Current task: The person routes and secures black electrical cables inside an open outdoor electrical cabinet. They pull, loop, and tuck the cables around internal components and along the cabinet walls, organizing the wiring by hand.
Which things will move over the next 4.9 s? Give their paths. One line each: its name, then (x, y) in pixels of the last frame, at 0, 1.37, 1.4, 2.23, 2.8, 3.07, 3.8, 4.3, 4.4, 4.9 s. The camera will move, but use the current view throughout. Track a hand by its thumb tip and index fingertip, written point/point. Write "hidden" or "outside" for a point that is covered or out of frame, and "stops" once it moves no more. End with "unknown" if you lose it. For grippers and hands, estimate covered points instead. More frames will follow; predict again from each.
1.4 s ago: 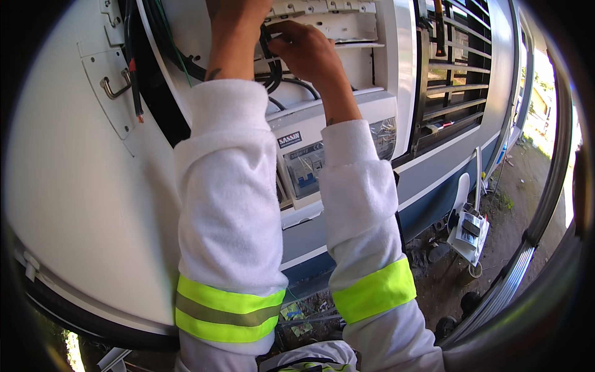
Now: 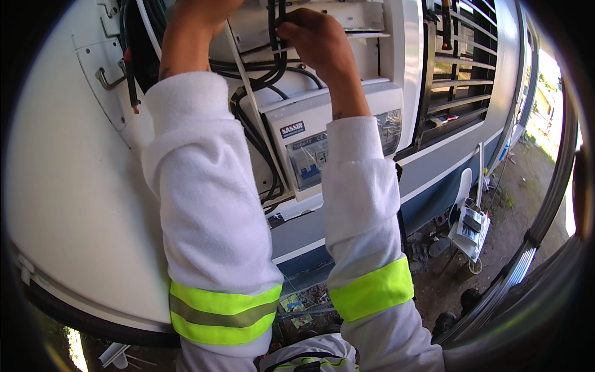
black cable bundle: (277, 67) (277, 71) (277, 71) (277, 71) (277, 71) (277, 71) (277, 71) (277, 71) (277, 71) (266, 79)
white breaker mounting panel: (316, 14) (316, 14) (316, 14) outside (298, 0) outside (301, 2) (310, 25) (270, 44) (270, 44)
left hand: outside outside outside outside outside outside outside (229, 17)/(217, 27) (236, 85)/(229, 81) (258, 184)/(255, 175)
right hand: (278, 26)/(277, 25) (302, 21)/(308, 15) (313, 18)/(319, 10) outside outside outside outside (373, 8)/(371, 9) (331, 13)/(330, 13) (285, 24)/(299, 24)

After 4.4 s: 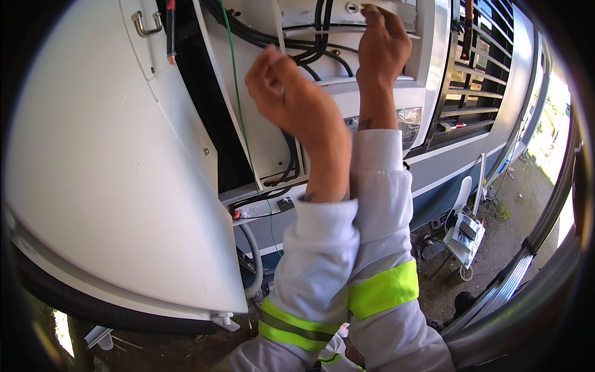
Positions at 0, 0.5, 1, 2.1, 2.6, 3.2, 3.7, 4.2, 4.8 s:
black cable bundle: (311, 54) (297, 60) (283, 64) (280, 111) stops
left hand: (280, 56)/(268, 52) (276, 163)/(273, 154) (289, 129)/(271, 109) (281, 320)/(283, 315) (275, 314)/(276, 311) (285, 266)/(284, 257) (240, 209)/(228, 207) (240, 210)/(234, 209) (302, 269)/(299, 263)
right hand: (373, 8)/(369, 8) (326, 9)/(338, 12) (320, 57)/(325, 55) (291, 213)/(289, 204) (291, 192)/(280, 188) (286, 189)/(279, 191) (284, 192)/(288, 192) (291, 186)/(289, 183) (289, 159)/(300, 157)

